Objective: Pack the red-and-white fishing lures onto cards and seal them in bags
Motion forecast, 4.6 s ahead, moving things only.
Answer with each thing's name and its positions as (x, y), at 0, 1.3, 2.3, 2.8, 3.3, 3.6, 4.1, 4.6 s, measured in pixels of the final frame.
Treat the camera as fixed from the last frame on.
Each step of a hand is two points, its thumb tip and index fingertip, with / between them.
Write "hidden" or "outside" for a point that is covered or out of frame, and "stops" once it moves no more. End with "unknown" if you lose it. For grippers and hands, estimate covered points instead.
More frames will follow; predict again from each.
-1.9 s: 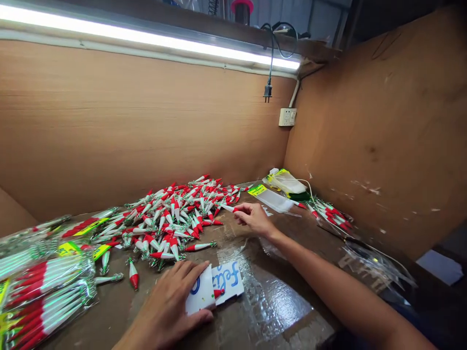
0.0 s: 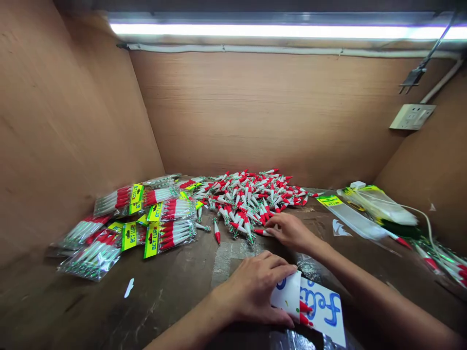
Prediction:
folded white card with blue lettering: (305, 303) (304, 299) (293, 275) (288, 263) (283, 269) (287, 279) (287, 286) (288, 285)
red-and-white fishing lure: (304, 309) (303, 306) (296, 283) (290, 269) (291, 278) (292, 284) hidden hidden
red-and-white fishing lure: (264, 231) (270, 224) (306, 238) (300, 247) (289, 270) (291, 277) hidden hidden
red-and-white fishing lure: (305, 321) (305, 318) (298, 293) (292, 278) (292, 287) (292, 293) (290, 299) hidden
left hand: (297, 331)/(301, 271) (296, 327)/(299, 269) (287, 304)/(289, 255) (284, 287)/(282, 245) (281, 295)/(283, 252) (283, 303)/(285, 258) (287, 310)/(283, 265) (288, 309)/(284, 265)
right hand: (268, 229)/(268, 231) (275, 221)/(275, 225) (320, 245)/(322, 242) (319, 252)/(312, 248) (296, 271)/(289, 271) (288, 227)/(284, 229) (242, 219)/(240, 220) (242, 226)/(244, 224)

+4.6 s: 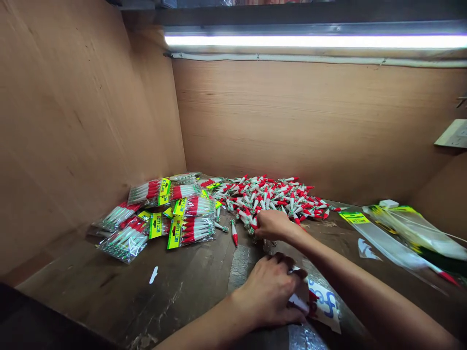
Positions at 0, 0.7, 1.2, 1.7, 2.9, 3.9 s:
folded white card with blue lettering: (312, 299) (312, 301) (312, 297) (311, 294) (317, 287) (325, 298)
red-and-white fishing lure: hidden hidden hidden (318, 304) (325, 299) (330, 304)
red-and-white fishing lure: hidden hidden hidden (318, 293) (326, 289) (331, 296)
red-and-white fishing lure: hidden hidden (291, 180) (314, 225) (345, 253) (320, 274)
red-and-white fishing lure: hidden hidden hidden (319, 313) (325, 308) (330, 313)
left hand: (312, 325)/(308, 277) (315, 328)/(309, 278) (316, 315)/(309, 271) (302, 283)/(302, 242) (294, 300)/(309, 257) (308, 269)/(311, 271)
right hand: (262, 229)/(263, 228) (258, 213)/(258, 212) (291, 182)/(294, 191) (317, 219)/(317, 221) (366, 259)/(363, 257) (338, 294)/(337, 289)

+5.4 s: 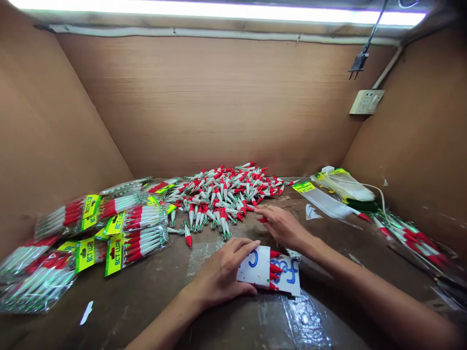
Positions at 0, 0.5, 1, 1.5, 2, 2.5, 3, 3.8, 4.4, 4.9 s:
folded white card with blue lettering: (267, 269) (259, 244) (259, 242) (268, 260) (270, 266) (272, 267) (272, 266) (252, 274) (274, 268) (285, 255)
clear plastic bag with yellow header: (322, 199) (322, 199) (322, 199) (322, 199) (322, 199) (322, 199) (320, 198) (225, 272) (226, 251) (232, 259)
red-and-white fishing lure: (274, 278) (263, 251) (263, 250) hidden hidden hidden hidden hidden hidden hidden
red-and-white fishing lure: (275, 269) (265, 243) (265, 241) hidden hidden hidden hidden hidden hidden hidden
red-and-white fishing lure: (274, 255) (264, 235) (264, 234) hidden hidden hidden hidden hidden hidden hidden
red-and-white fishing lure: (266, 221) (286, 218) (280, 227) (274, 245) (276, 250) (274, 251) (274, 250) hidden hidden hidden
red-and-white fishing lure: (273, 287) (264, 258) (265, 257) (275, 276) (278, 281) (278, 280) (280, 278) hidden hidden hidden
left hand: (256, 295)/(260, 243) (245, 259)/(250, 225) (243, 255)/(248, 224) (255, 279)/(263, 238) (257, 287)/(273, 261) (258, 287)/(271, 256) (257, 276)/(264, 243) (237, 254)/(235, 234) (222, 237)/(226, 242) (230, 252)/(238, 251)
right hand: (266, 222)/(256, 213) (300, 220)/(295, 215) (298, 225)/(291, 224) (277, 246)/(272, 245) (277, 251)/(276, 254) (288, 235)/(282, 231) (327, 212)/(328, 213) (266, 265)/(262, 269) (263, 296)/(235, 261) (301, 275)/(293, 245)

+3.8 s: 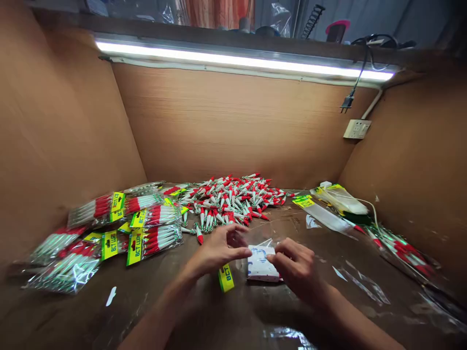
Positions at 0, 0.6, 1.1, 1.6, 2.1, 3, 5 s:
folded white card with blue lettering: (263, 264) (280, 263) (289, 255) (300, 260) (305, 279) (338, 281) (340, 285)
clear plastic bag with yellow header: (239, 262) (238, 246) (243, 254) (254, 261) (255, 266) (266, 265) (254, 277)
left hand: (250, 245)/(246, 231) (236, 233)/(238, 239) (241, 248)/(247, 249) (250, 252)/(255, 253) (252, 255)/(257, 253) (282, 260)/(281, 250) unknown
right hand: (275, 256)/(271, 260) (270, 287)/(246, 255) (303, 273)/(296, 246) (322, 276)/(312, 252) (331, 297)/(319, 269) (366, 304)/(357, 276) (365, 310)/(362, 279)

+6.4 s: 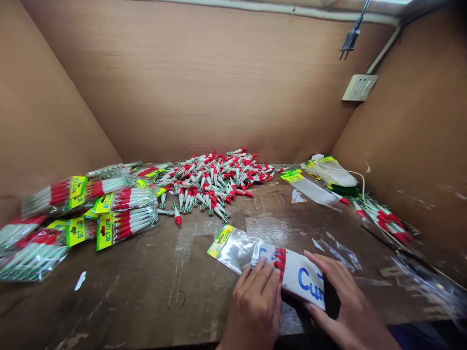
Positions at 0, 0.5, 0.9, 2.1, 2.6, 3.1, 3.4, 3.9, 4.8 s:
folded white card with blue lettering: (292, 272) (281, 238) (272, 234) (286, 206) (235, 145) (216, 170) (180, 173) (172, 170) (210, 214)
clear plastic bag with yellow header: (241, 253) (241, 235) (243, 234) (252, 218) (223, 185) (216, 196) (212, 196) (211, 203) (225, 243)
left hand: (275, 288)/(286, 272) (267, 243)/(276, 236) (276, 250)/(280, 235) (293, 228)/(280, 204) (239, 152)/(231, 139) (209, 161)/(214, 155) (144, 153)/(188, 148) (185, 187)/(192, 166) (181, 193)/(233, 188)
right hand: (316, 294)/(309, 256) (299, 252)/(280, 216) (292, 251)/(273, 222) (312, 229)/(325, 192) (316, 211)/(322, 186) (304, 220)/(299, 204) (291, 223)/(284, 215) (295, 225)/(287, 216) (292, 221)/(286, 212)

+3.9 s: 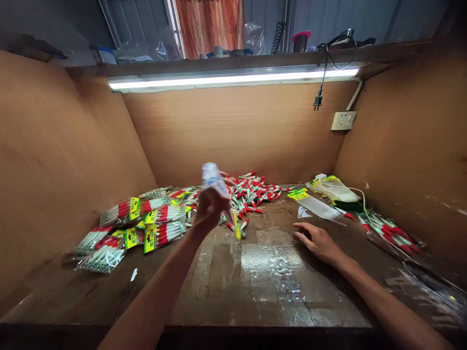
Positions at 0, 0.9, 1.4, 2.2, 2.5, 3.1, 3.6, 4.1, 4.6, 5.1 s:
folded white card with blue lettering: (215, 185) (231, 213) (232, 226) (270, 191) (280, 214) (284, 209) stops
clear plastic bag with yellow header: (229, 212) (239, 244) (237, 255) (237, 250) (242, 250) (246, 269) (251, 241) (254, 233) stops
left hand: (219, 194)/(220, 184) (212, 202)/(245, 200) (217, 214)/(251, 216) (227, 209)/(253, 208) (232, 207)/(254, 206) (244, 213)/(259, 219) (247, 214)/(255, 213) (258, 225)/(257, 223) stops
right hand: (298, 234)/(292, 227) (294, 229)/(290, 223) (236, 211)/(231, 202) (281, 181)/(281, 175) (276, 215)/(269, 203) (266, 222)/(269, 230) (254, 242)/(252, 246) (260, 228)/(263, 232) stops

